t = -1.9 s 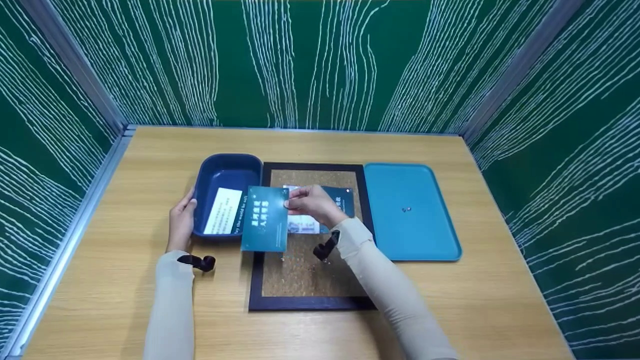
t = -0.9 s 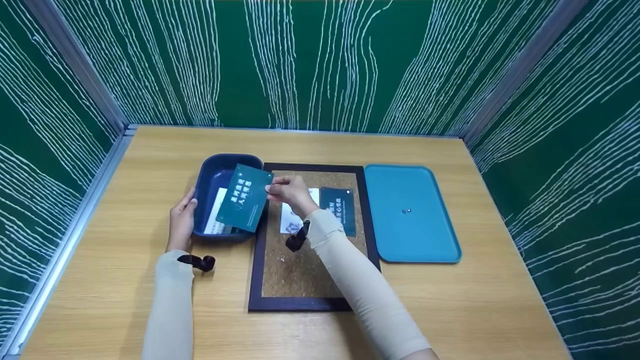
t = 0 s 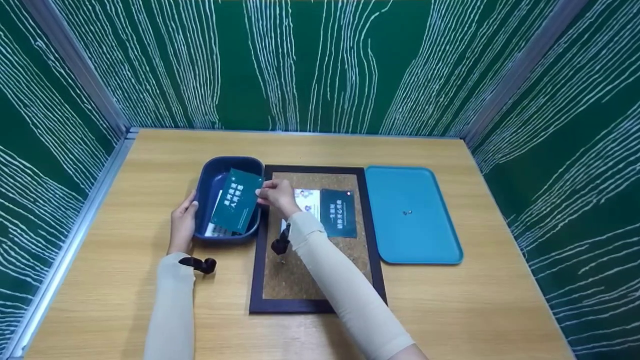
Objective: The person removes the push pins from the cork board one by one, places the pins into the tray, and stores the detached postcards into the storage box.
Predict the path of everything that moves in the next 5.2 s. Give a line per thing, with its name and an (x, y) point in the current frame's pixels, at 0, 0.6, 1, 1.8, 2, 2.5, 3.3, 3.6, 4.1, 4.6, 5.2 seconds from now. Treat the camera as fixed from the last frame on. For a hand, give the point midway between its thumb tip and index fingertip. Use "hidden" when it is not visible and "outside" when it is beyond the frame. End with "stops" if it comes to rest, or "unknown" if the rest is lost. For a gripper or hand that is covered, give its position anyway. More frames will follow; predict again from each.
teal postcard with white text: (236, 201) (232, 205) (230, 208) (228, 208) (227, 208) (227, 209) (229, 215) stops
left hand: (208, 193) (208, 193) (208, 193) (209, 193) (208, 193) (209, 192) (209, 193) (209, 193) (209, 192) (210, 189) (238, 177)
right hand: (271, 187) (264, 191) (262, 192) (262, 194) (262, 194) (263, 193) (262, 193) (262, 193) (265, 191) (273, 190) (297, 186)

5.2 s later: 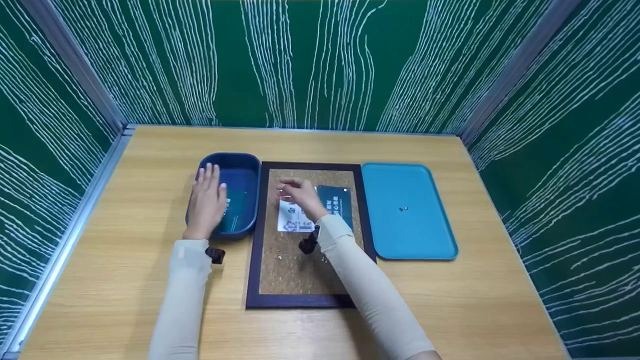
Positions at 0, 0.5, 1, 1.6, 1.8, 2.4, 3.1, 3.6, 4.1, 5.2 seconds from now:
left hand: (234, 172) (274, 170) (309, 178) (334, 190) (340, 194) (351, 201) (355, 206) stops
right hand: (293, 182) (320, 181) (338, 181) (357, 181) (360, 182) (364, 183) (363, 184) (361, 184) stops

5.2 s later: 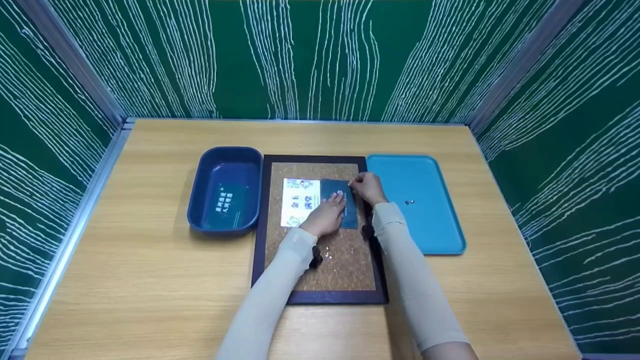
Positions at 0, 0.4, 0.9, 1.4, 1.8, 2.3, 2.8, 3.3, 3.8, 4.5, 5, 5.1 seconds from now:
small metal push pin: (350, 183) (349, 183) (350, 183) (350, 183) (350, 183) (349, 183) (350, 183) (353, 182) (360, 180) (377, 180) (391, 183) (394, 183)
right hand: (362, 181) (362, 182) (362, 182) (362, 181) (362, 182) (363, 183) (364, 182) (366, 179) (374, 178) (391, 179) (406, 181) (408, 182)

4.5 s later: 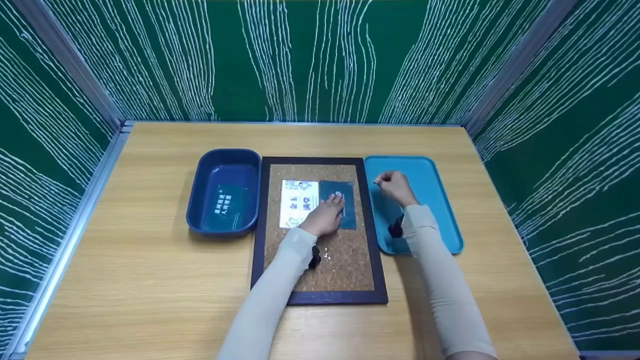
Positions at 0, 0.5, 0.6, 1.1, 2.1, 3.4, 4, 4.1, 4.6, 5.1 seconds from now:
small metal push pin: (375, 181) (389, 184) (391, 184) (404, 191) (411, 199) stops
right hand: (389, 179) (403, 182) (405, 182) (417, 188) (426, 196) (427, 198) (428, 193) (429, 192) (432, 183) (422, 179)

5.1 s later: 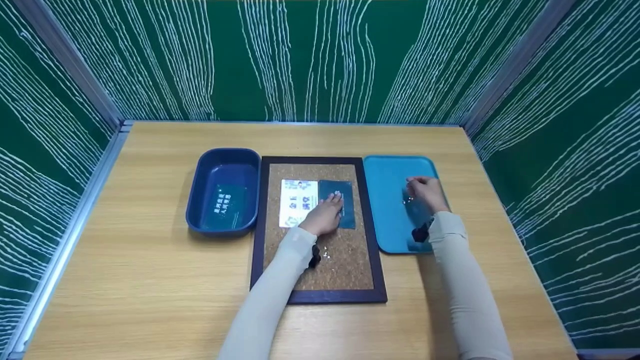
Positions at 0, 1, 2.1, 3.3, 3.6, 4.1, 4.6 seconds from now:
right hand: (421, 179) (397, 175) (372, 181) stops

